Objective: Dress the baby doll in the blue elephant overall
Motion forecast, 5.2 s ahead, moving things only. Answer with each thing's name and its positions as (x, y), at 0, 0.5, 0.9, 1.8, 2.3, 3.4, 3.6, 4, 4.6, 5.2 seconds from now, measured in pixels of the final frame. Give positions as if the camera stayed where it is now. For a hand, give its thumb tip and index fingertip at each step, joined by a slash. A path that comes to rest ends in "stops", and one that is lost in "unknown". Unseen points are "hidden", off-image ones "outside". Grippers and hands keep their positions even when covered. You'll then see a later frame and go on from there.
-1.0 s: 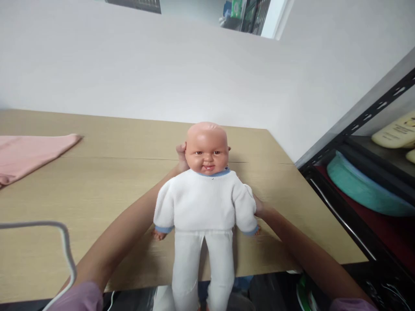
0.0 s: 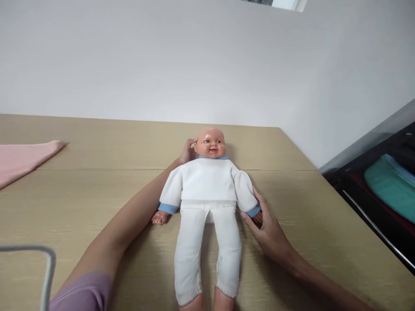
left hand: (197, 137)/(212, 143) (202, 137)/(215, 144) (205, 140)/(215, 145) (205, 142)/(213, 145) (194, 141)/(196, 142) outside outside outside outside unknown
right hand: (244, 212)/(251, 188) (245, 212)/(249, 189) (244, 212)/(248, 189) (244, 212)/(249, 189) (248, 208)/(260, 183) outside outside/(254, 307) outside outside unknown

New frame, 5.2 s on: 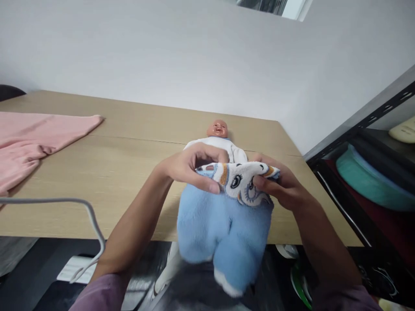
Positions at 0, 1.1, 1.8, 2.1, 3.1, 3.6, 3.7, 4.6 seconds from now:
blue elephant overall: (227, 220) (216, 170) (220, 157) (223, 153) (213, 221) (211, 200) (209, 202) (202, 204)
left hand: (225, 198)/(216, 180) (211, 165)/(204, 158) (202, 171)/(194, 165) (214, 161)/(209, 157) (200, 211)/(196, 209) (200, 201)/(196, 196) (199, 203)/(196, 199) (195, 211)/(197, 193)
right hand: (252, 179)/(248, 181) (228, 183)/(218, 175) (232, 175)/(220, 169) (227, 176)/(216, 154) (212, 214)/(208, 212) (213, 204)/(212, 193) (212, 208)/(211, 197) (212, 212)/(213, 190)

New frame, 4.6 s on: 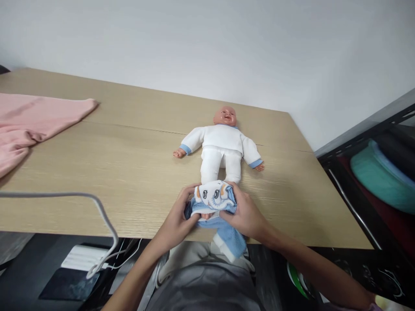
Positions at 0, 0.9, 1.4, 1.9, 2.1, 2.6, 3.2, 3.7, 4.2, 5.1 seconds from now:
blue elephant overall: (216, 213) (227, 192) (229, 194) (235, 196) (235, 197) (235, 197) (234, 188) (233, 187) (235, 193) (231, 203)
left hand: (201, 210)/(203, 190) (206, 186)/(207, 179) (225, 167)/(222, 156) (243, 188)/(244, 184) (231, 201)/(231, 198) (234, 189)/(236, 190) (234, 186)/(232, 189) (222, 196)/(229, 190) (238, 201)/(240, 200) (233, 198)/(241, 186)
right hand: (219, 210)/(219, 187) (235, 192)/(227, 172) (242, 189)/(232, 171) unknown

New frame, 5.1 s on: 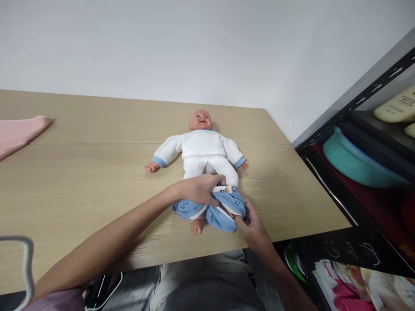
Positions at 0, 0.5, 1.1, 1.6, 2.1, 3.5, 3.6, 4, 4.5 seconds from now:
blue elephant overall: (217, 210) (217, 208) (215, 200) (213, 200) (205, 188) (206, 179) (205, 179) (207, 178) (208, 177)
left hand: (218, 205)/(225, 191) (218, 208)/(224, 187) (215, 206)/(222, 190) (211, 211)/(215, 196) (185, 186)/(190, 178) (188, 153)/(187, 157) (189, 153)/(188, 157) (188, 155)/(186, 156) (187, 159)/(185, 162)
right hand: (232, 214)/(232, 204) (232, 217)/(235, 192) (233, 207)/(235, 195) (231, 203)/(230, 194) (224, 169)/(225, 169) (222, 161)/(226, 165) (223, 161)/(227, 167) (225, 156)/(230, 160) (230, 157)/(224, 157)

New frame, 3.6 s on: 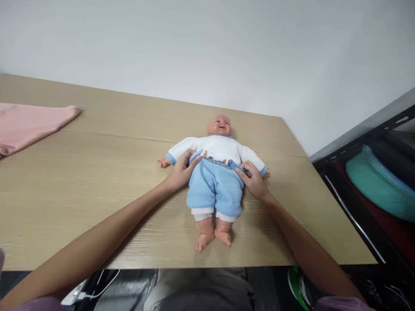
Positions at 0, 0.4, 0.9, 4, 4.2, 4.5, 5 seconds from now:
blue elephant overall: (215, 185) (217, 184) (218, 182) (219, 178) (219, 177) (219, 178) (216, 180)
left hand: (203, 157)/(200, 160) (202, 158)/(198, 159) (199, 162)/(197, 164) (197, 157)/(202, 158) (196, 154)/(202, 155) (195, 155)/(201, 155) (196, 150)/(197, 153)
right hand: (235, 169)/(239, 174) (238, 164)/(243, 168) (243, 165)/(237, 164) unknown

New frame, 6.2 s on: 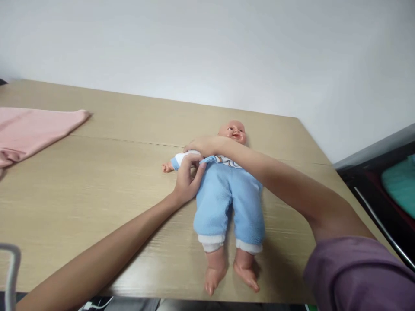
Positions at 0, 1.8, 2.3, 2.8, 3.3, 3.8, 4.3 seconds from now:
left hand: (207, 164)/(204, 163) (203, 149)/(200, 151) (210, 141)/(210, 146) unknown
right hand: (197, 160)/(190, 158) (215, 149)/(221, 149) (223, 147)/(226, 145) (230, 155)/(235, 153) (236, 160)/(233, 156) (252, 157)/(251, 157) (279, 181)/(283, 169)

